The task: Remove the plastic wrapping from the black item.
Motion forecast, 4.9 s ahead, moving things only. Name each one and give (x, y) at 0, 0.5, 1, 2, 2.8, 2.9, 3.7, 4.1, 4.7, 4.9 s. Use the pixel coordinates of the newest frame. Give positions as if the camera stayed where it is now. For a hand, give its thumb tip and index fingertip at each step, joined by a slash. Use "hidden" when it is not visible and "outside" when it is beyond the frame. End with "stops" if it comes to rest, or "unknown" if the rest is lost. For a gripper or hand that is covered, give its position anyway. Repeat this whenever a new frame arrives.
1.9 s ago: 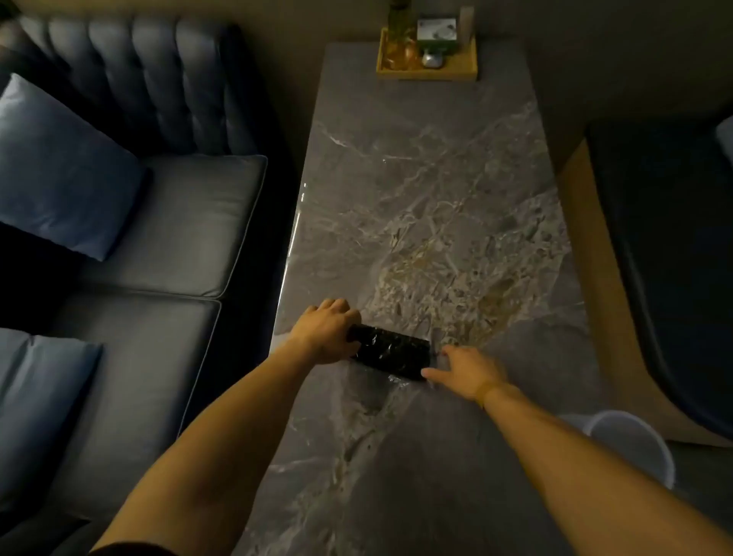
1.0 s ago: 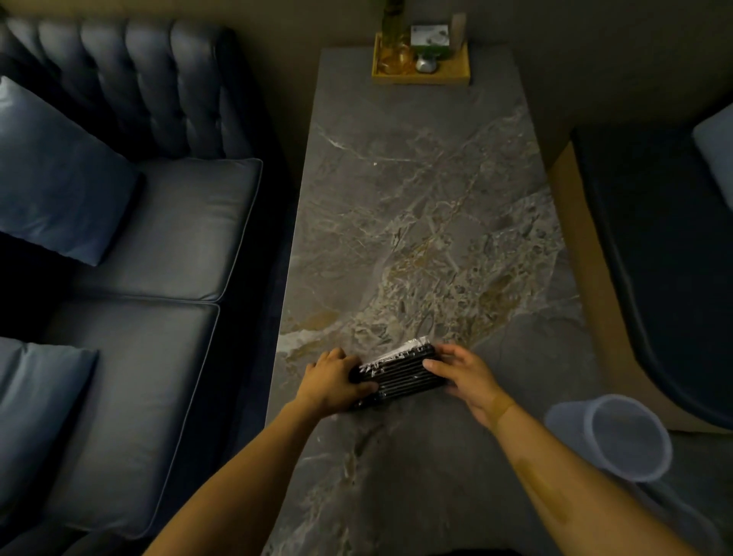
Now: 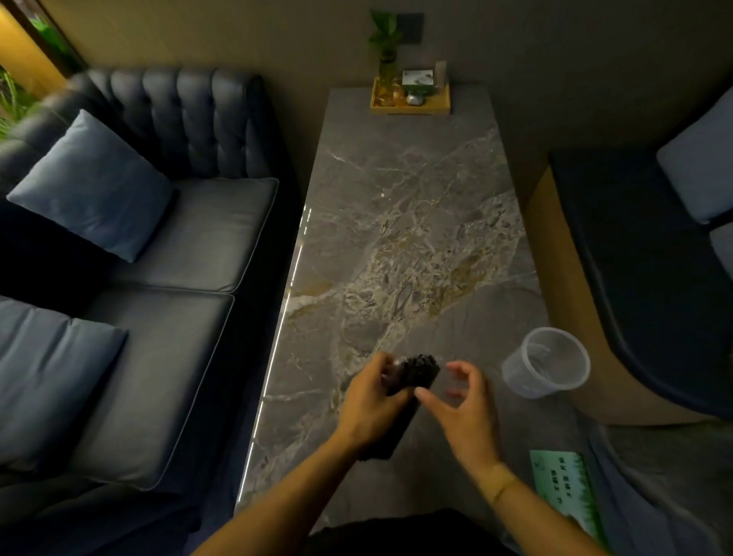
bundle of black straws: (399, 407) (440, 430) (455, 453) (452, 449) (435, 434) (431, 427) (428, 444) (431, 441) (407, 416) (408, 404)
clear plastic wrapping: (400, 404) (444, 412) (454, 442) (450, 443) (436, 429) (435, 427) (431, 436) (433, 434) (415, 412) (412, 406)
left hand: (417, 390)/(401, 377) (458, 433)/(456, 389) (427, 430)/(428, 386) (395, 336)/(402, 348) (410, 360)/(410, 358) (409, 364)/(409, 361) (416, 370)/(429, 372) (419, 373)/(431, 369) (400, 348)/(409, 348) (411, 350)/(419, 351)
right hand: (415, 396)/(440, 370) (444, 390)/(441, 385) (435, 397)/(427, 385) (441, 449)/(426, 397) (428, 441)/(426, 388) (420, 429)/(430, 371) (411, 373)/(423, 353) (438, 364)/(431, 355) (454, 371)/(452, 358) (441, 362)/(437, 327)

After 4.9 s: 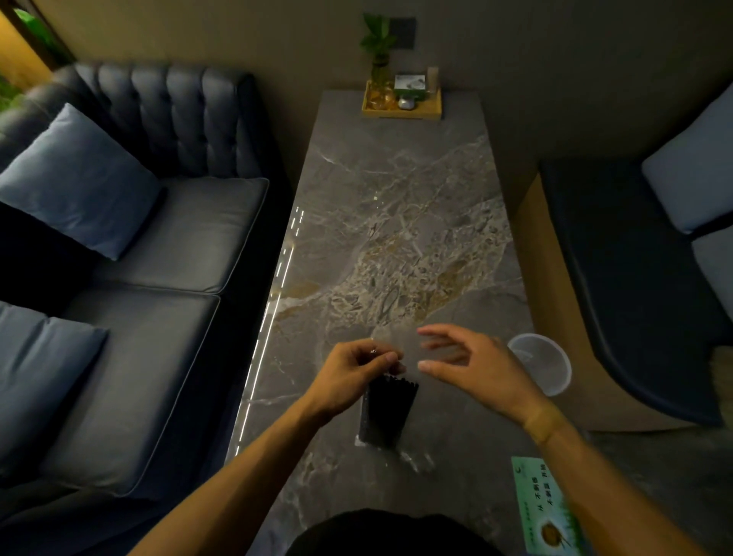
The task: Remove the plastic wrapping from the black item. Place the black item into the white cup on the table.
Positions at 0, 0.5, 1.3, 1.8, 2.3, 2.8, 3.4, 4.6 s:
bundle of black straws: (387, 410) (396, 364) (396, 366) (401, 374) (406, 378) (400, 393) (405, 402) (426, 353)
clear plastic wrapping: (392, 413) (402, 390) (398, 386) (393, 394) (392, 390) (387, 395) (392, 401) (484, 365)
left hand: (392, 356)/(401, 356) (393, 338)/(377, 313) (373, 345)/(374, 343) (367, 348)/(366, 348) (387, 357)/(388, 358) (359, 384)/(361, 371) (340, 427)/(348, 413) (374, 342)/(384, 328)
right hand: (421, 368)/(418, 333) (416, 352)/(412, 348) (439, 336)/(436, 344) (444, 329)/(455, 320) (407, 315)/(429, 366) (399, 340)/(404, 356) (413, 339)/(415, 355) (597, 335)/(596, 344)

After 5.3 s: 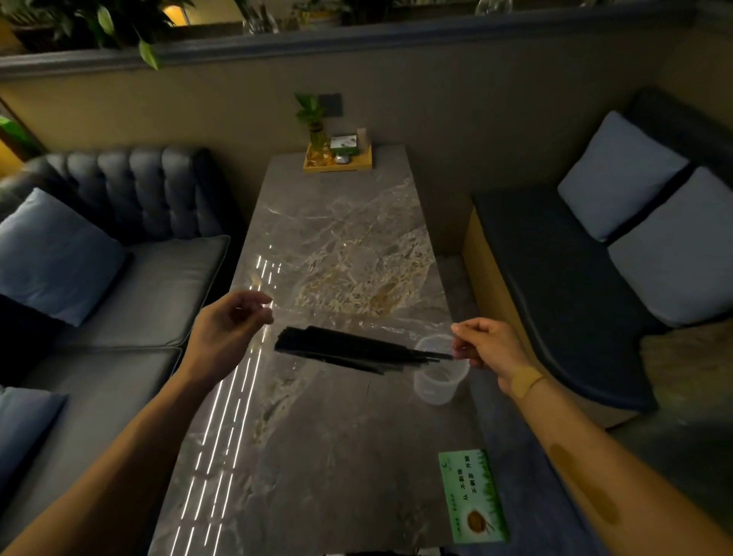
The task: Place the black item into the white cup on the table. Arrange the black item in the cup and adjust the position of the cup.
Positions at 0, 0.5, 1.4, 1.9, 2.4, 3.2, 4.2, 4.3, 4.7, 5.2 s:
bundle of black straws: (355, 350) (368, 345) (413, 346) (439, 350) stops
clear plastic wrapping: (361, 342) (374, 327) (408, 297) (441, 284) (444, 278) (379, 264) (271, 429) (265, 453) (265, 457) (266, 433)
left hand: (270, 313)/(272, 299) (295, 278)/(299, 267) (370, 229)/(374, 224) (429, 210)/(436, 202) (440, 191)/(445, 182) (326, 183)/(330, 175) (171, 426)/(171, 422) (172, 446)/(171, 443) (176, 460)/(176, 455) (193, 416)/(191, 415)
right hand: (452, 327)/(453, 333) (466, 329)/(465, 335) (482, 343)/(482, 348) (484, 353)/(484, 359) (478, 348)/(477, 354) (459, 321)/(456, 322) (344, 378)/(348, 382) (341, 390)/(345, 394) (336, 405)/(337, 404) (333, 388)/(336, 391)

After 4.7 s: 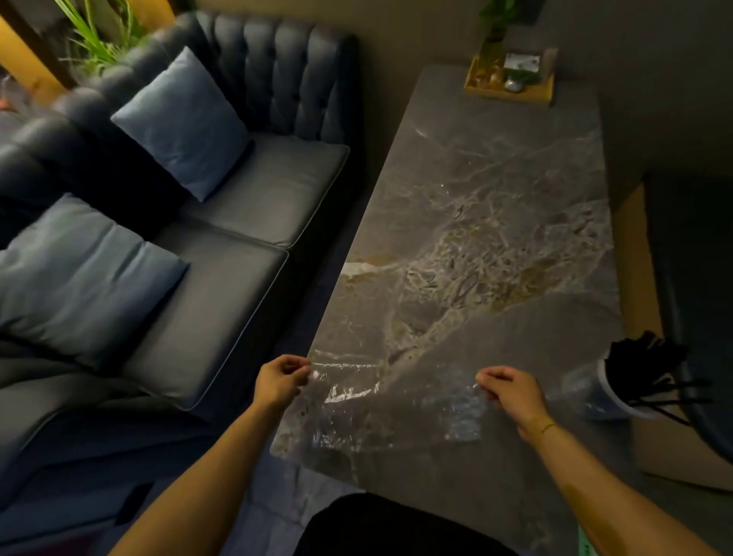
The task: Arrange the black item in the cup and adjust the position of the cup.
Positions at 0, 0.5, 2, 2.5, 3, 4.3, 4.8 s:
bundle of black straws: (641, 370) (641, 370) (641, 370) (645, 373) (645, 368) (617, 373) (611, 365)
clear plastic wrapping: (393, 404) (392, 377) stops
translucent white plastic cup: (607, 387) (607, 387) (607, 387) (607, 387) hidden (607, 368) hidden
left hand: (307, 372)/(309, 369) (321, 334)/(321, 333) (548, 410)/(537, 385) (682, 422)/(636, 318) (713, 427)/(675, 322) (678, 403)/(647, 336) (674, 389)/(628, 331)
right hand: (477, 379)/(476, 378) (469, 358)/(473, 362) (679, 476)/(678, 453) (649, 421)/(670, 352) (632, 388)/(634, 336) (610, 378)/(612, 349) (610, 382)/(611, 346)

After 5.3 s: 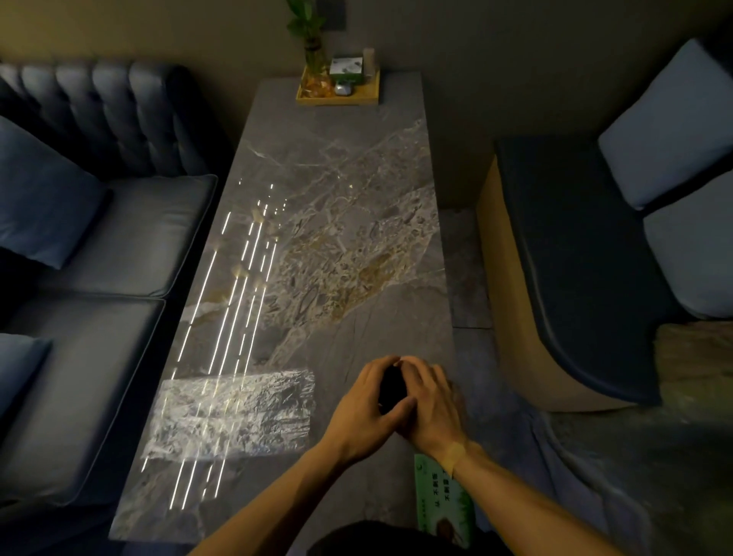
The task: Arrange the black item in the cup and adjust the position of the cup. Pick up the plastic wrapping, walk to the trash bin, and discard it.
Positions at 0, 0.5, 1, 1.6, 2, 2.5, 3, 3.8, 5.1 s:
bundle of black straws: (392, 387) (395, 392) (391, 402) (394, 405) (390, 406) (397, 397) stops
left hand: (415, 397)/(401, 354) (421, 399)/(397, 342) (415, 413)/(397, 356) (406, 430)/(388, 369) (405, 421)/(388, 362) (387, 464)/(361, 415) (358, 525)/(345, 497) (164, 523)/(172, 495) (183, 419)/(186, 370)
right hand: (389, 404)/(398, 365) (387, 392)/(390, 373) (379, 408)/(389, 360) (380, 415)/(391, 364) (372, 417)/(391, 357) (441, 447)/(461, 387) (456, 494)/(456, 468) (303, 490)/(312, 465) (286, 396)/(305, 372)

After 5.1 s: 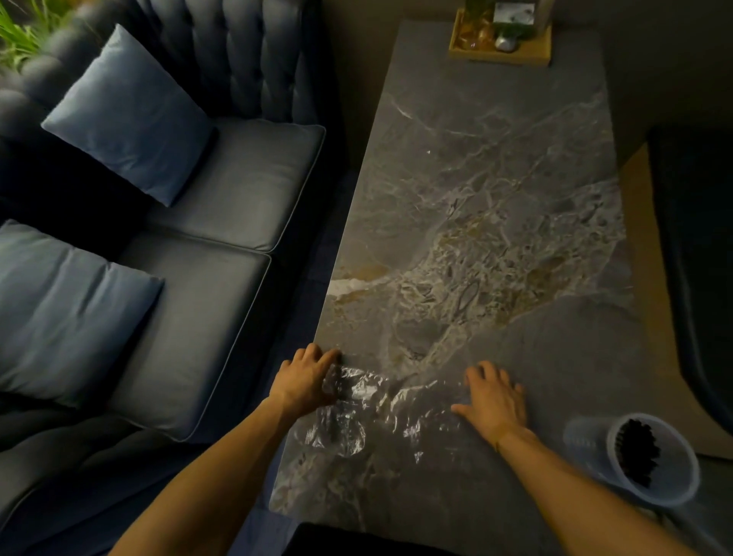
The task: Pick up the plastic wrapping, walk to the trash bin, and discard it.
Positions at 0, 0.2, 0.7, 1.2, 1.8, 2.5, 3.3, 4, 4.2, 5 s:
clear plastic wrapping: (389, 413) (393, 423) (384, 429) (459, 491) outside outside outside hidden hidden hidden
left hand: (339, 404)/(338, 351) (340, 401)/(333, 360) (317, 398)/(312, 390) (395, 400)/(395, 410) outside outside outside unknown
right hand: (452, 403)/(469, 379) (465, 399)/(471, 398) (467, 443)/(473, 439) (582, 551)/(585, 554) outside outside unknown

